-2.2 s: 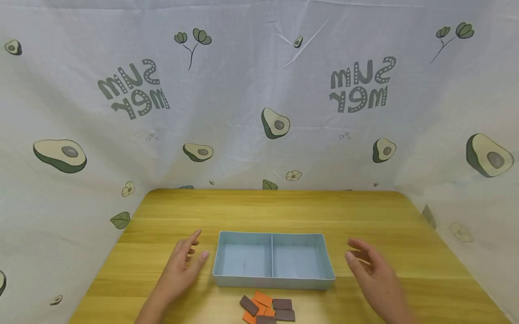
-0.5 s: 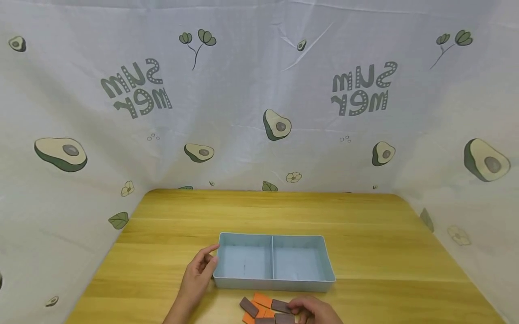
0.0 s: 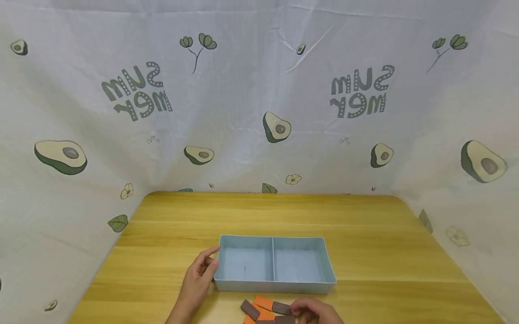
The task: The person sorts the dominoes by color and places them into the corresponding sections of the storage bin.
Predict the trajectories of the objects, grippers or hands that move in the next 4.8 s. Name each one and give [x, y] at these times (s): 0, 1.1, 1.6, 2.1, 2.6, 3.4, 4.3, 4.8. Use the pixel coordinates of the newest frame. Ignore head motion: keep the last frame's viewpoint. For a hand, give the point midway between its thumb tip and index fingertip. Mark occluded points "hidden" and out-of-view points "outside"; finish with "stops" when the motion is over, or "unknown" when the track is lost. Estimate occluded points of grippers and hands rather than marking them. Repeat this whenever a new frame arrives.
brown domino: [282, 309] [281, 283] [257, 255] [238, 244] [232, 247] [230, 255] stops
right hand: [303, 320] [298, 284] [273, 257] [252, 245] [244, 250] [242, 259] [243, 253] [253, 242]

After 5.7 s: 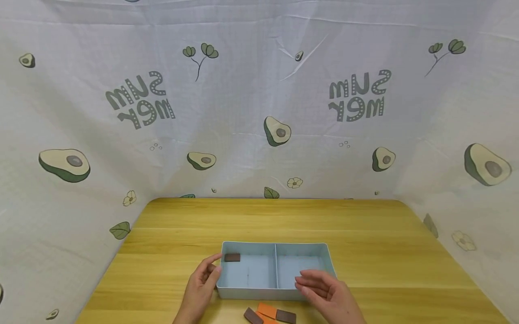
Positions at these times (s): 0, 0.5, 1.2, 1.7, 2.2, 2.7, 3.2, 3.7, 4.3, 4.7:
brown domino: [285, 317] [285, 317] [283, 317] [283, 318] [285, 317] outside outside [282, 322] [271, 295] [252, 276]
right hand: [310, 282] [311, 316] [295, 319] outside outside outside outside [301, 322] [290, 297] [271, 276]

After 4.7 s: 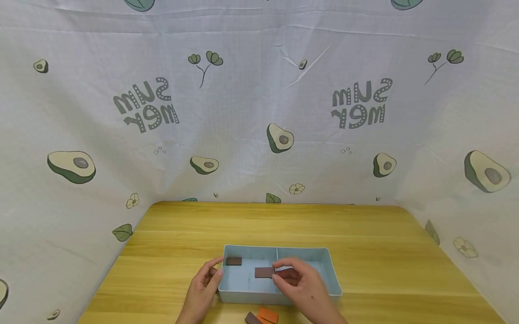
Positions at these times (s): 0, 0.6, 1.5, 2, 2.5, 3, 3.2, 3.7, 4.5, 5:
brown domino: [264, 273] [249, 262] [234, 259] [235, 270] stops
right hand: [280, 273] [264, 263] [244, 262] [245, 271] [246, 269] [247, 265] [248, 264] [248, 258] [283, 264] [287, 321]

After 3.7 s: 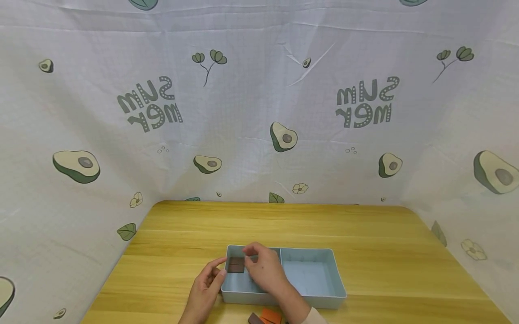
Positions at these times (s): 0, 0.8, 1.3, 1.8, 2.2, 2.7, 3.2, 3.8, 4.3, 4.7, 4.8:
brown domino: hidden hidden hidden hidden hidden hidden [276, 321] [275, 295] [263, 276] [255, 268] [253, 267]
right hand: [252, 258] [287, 264] [292, 320] outside outside outside [292, 323] [290, 296] [277, 277] [269, 270] [266, 269]

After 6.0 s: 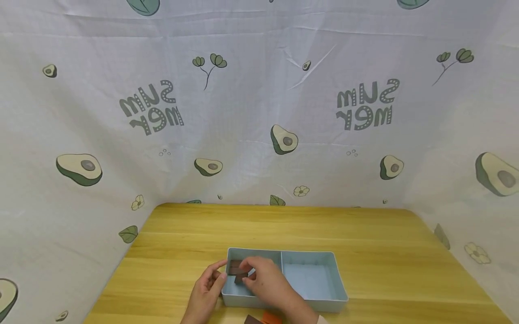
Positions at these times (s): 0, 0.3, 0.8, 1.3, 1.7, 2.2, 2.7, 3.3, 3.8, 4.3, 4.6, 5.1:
right hand: [250, 280] [251, 279] [251, 278] [249, 279] [247, 277] [245, 274] [247, 273] [247, 267] [275, 277] [266, 320] outside outside

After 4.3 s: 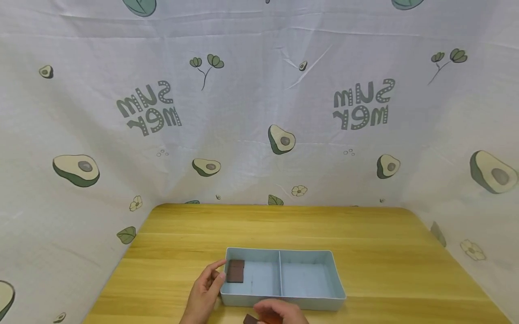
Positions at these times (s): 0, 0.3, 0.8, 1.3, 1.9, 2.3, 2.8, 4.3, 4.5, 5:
brown domino: [251, 320] [251, 320] [251, 320] [250, 316] [259, 294] [260, 280] [258, 270] [251, 272] [247, 276] [243, 288]
right hand: [265, 318] outside outside [265, 320] [274, 295] [274, 281] [273, 271] [262, 274] [257, 277] [252, 283]

